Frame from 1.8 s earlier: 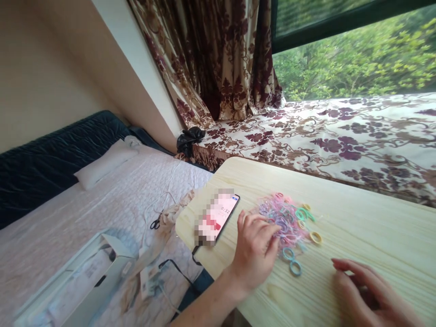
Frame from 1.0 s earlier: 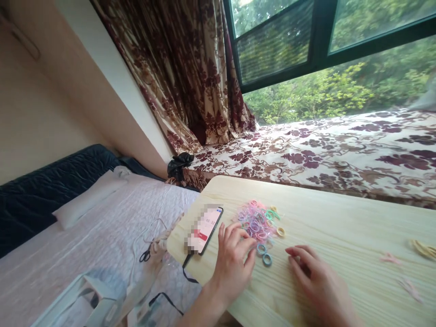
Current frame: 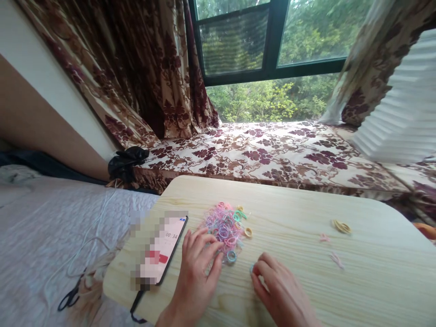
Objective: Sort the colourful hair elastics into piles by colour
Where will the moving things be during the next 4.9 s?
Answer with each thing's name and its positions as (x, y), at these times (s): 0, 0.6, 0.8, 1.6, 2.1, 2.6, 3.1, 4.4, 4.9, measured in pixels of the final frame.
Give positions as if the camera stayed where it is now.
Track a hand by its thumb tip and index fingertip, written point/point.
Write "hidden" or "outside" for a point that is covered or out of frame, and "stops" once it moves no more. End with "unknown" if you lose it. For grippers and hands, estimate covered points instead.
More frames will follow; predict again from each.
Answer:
teal hair elastic: (253, 269) (314, 214) stops
yellow hair elastic: (248, 233) (248, 233) (248, 233) (248, 232) (250, 233) (297, 236) (352, 225) (349, 228) (349, 228)
right hand: (257, 268)/(256, 279) (313, 213)/(316, 219) (319, 212)/(318, 217) (251, 234)/(249, 239) (253, 231)/(252, 241) (302, 237)/(300, 242) (357, 227)/(355, 229) (238, 225)/(237, 231) (239, 222)/(239, 229)

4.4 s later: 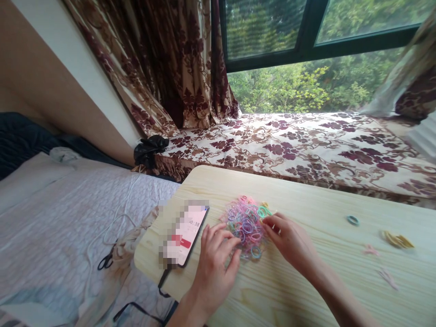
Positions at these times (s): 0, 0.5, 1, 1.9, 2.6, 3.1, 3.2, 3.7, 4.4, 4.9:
yellow hair elastic: hidden hidden hidden (269, 216) (330, 242) (425, 243) (417, 243) (419, 246) (414, 244) (414, 244)
left hand: (234, 247)/(243, 242) (235, 246)/(244, 243) (234, 246)/(244, 243) (234, 246)/(244, 242) (237, 247)/(246, 242) (245, 248)/(253, 243) (244, 248)/(251, 242) (243, 249)/(251, 244) (234, 247)/(244, 242) (226, 247)/(235, 241)
right hand: (263, 222)/(261, 227) (266, 219)/(265, 226) (268, 221)/(264, 220) (266, 219)/(266, 224) (333, 244)/(330, 244) outside/(429, 249) (430, 245)/(418, 246) (434, 248)/(422, 246) (289, 220)/(282, 223) (268, 204)/(263, 207)

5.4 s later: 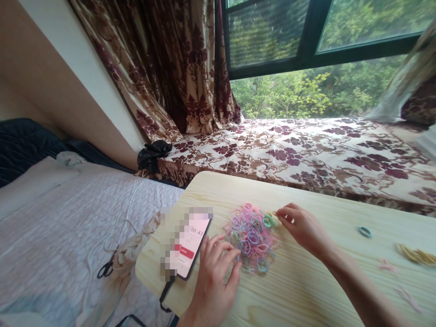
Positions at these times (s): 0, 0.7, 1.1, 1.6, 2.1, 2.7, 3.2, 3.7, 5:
yellow hair elastic: (275, 213) (320, 249) outside outside stops
thin pink elastic: (407, 296) (407, 296) (407, 296) (407, 296) (408, 301) (400, 275) (387, 267) stops
left hand: (232, 259)/(242, 253) (243, 262)/(252, 258) (248, 260)/(258, 256) (248, 263)/(257, 258) (250, 264)/(260, 259) (251, 263)/(261, 259) (251, 262)/(260, 258) (249, 259)/(258, 255) (234, 261)/(244, 255)
right hand: (278, 215)/(274, 219) (329, 250)/(322, 255) outside outside (417, 302)/(421, 321) (413, 277)/(407, 286) outside/(403, 296) unknown

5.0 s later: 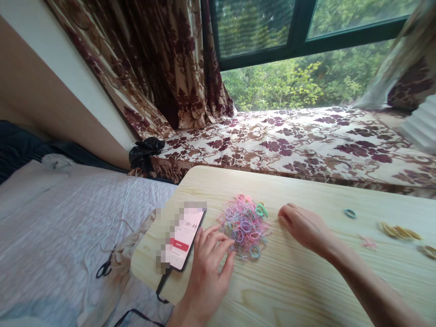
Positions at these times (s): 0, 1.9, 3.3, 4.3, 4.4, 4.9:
thin pale yellow elastic: (279, 214) (355, 212) hidden hidden hidden hidden
left hand: (227, 249)/(236, 243) (235, 246)/(241, 240) (215, 259)/(226, 253) (228, 261)/(226, 230) stops
right hand: (279, 216)/(281, 221) (345, 215)/(346, 209) (267, 257)/(262, 251) (271, 197)/(267, 197) stops

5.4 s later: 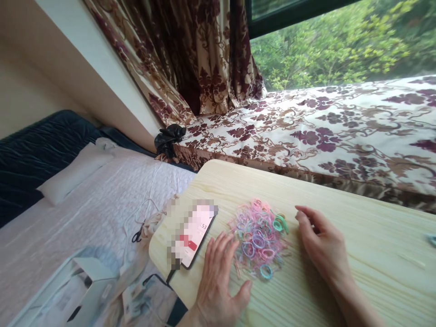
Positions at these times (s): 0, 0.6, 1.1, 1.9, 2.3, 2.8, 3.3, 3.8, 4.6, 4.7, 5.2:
light blue hair elastic: (266, 271) (266, 271) (266, 271) (267, 273) (267, 274) (301, 304) (344, 313) (352, 317) (345, 307) (358, 319) outside
left hand: (239, 275)/(237, 241) (236, 271)/(234, 241) (237, 265)/(234, 238) (237, 262)/(236, 240) stops
right hand: (299, 214)/(293, 209) (277, 290)/(271, 286) (264, 283)/(261, 278) (273, 282)/(267, 274) (270, 277)/(266, 286) (307, 309)/(303, 316) (345, 326)/(339, 311) outside/(358, 309) (347, 315)/outside outside outside

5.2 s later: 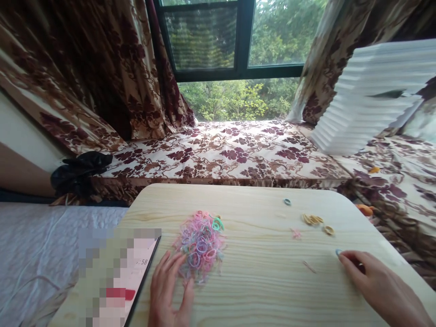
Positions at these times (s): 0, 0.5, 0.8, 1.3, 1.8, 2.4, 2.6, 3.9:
yellow hair elastic: (329, 231) (329, 230) (330, 229) (324, 221) (315, 221) stops
right hand: (340, 255)/(338, 259) (334, 232)/(332, 235) (331, 227)/(333, 238) (330, 217)/(327, 221) (255, 247)/(254, 250) (227, 263)/(226, 266) (227, 264)/(223, 265) (221, 259)/(215, 265)

